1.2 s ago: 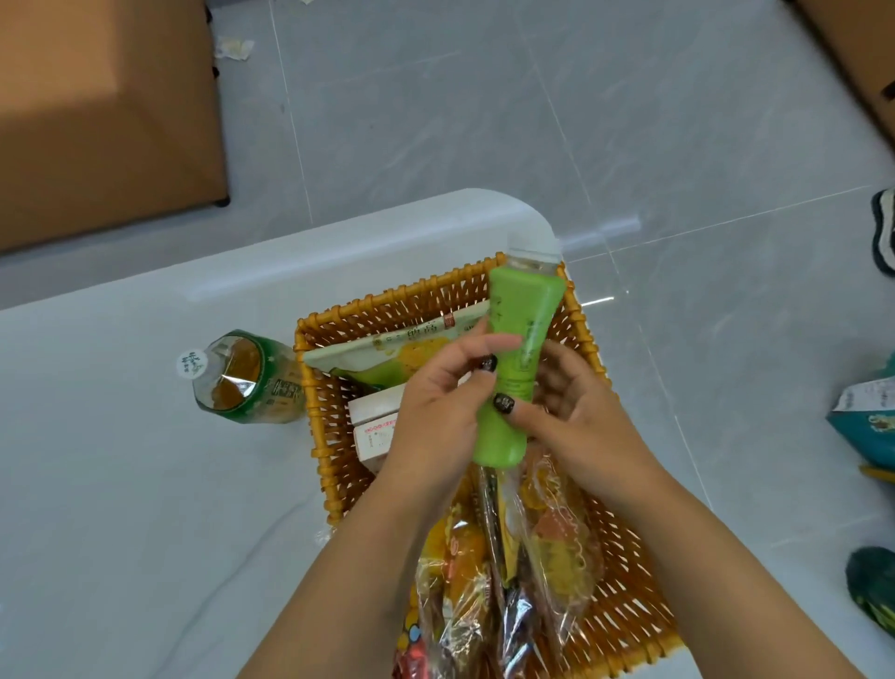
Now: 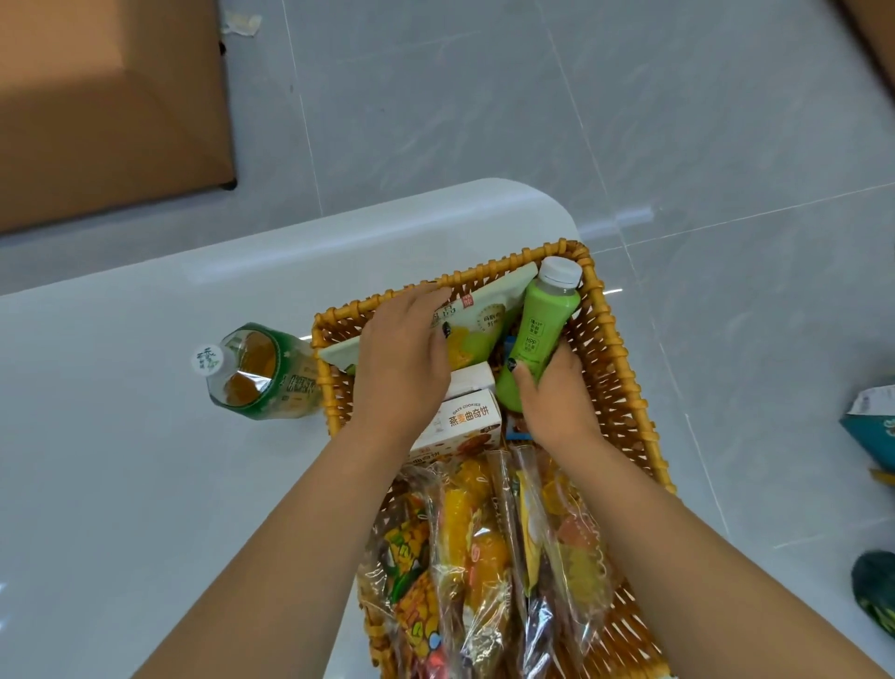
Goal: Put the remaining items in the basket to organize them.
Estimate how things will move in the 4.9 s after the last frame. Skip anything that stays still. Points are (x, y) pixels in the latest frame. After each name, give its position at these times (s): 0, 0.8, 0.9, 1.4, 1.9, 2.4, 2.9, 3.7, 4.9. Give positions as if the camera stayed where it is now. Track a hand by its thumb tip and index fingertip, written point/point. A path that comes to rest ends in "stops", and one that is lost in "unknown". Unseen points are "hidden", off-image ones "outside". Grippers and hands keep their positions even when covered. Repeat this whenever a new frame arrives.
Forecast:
light green drink bottle: (538, 333) (539, 311) stops
tea bottle with dark green label: (264, 374) (264, 374) (264, 374) (271, 363) (313, 219) (505, 175) (545, 184) (528, 200) (528, 200)
woven wicker basket: (496, 483) (508, 445) stops
white snack box: (456, 413) (456, 413) (456, 413) (456, 413) (456, 413) (456, 413) (456, 413) (456, 413) (447, 368)
left hand: (435, 330)/(443, 289) (397, 389)/(316, 357) (393, 395)/(329, 356) (229, 361)/(180, 334) (277, 205)/(264, 177) (482, 128)/(484, 105) (524, 179)/(502, 127) (472, 549)/(431, 499) (436, 407)/(417, 345)
right hand: (516, 365)/(545, 340) (602, 351)/(615, 276) (602, 346)/(616, 272) (597, 346)/(613, 271) (601, 348)/(621, 273) (607, 352)/(632, 274) (611, 353)/(624, 268) (501, 535)/(540, 443) (475, 380)/(467, 347)

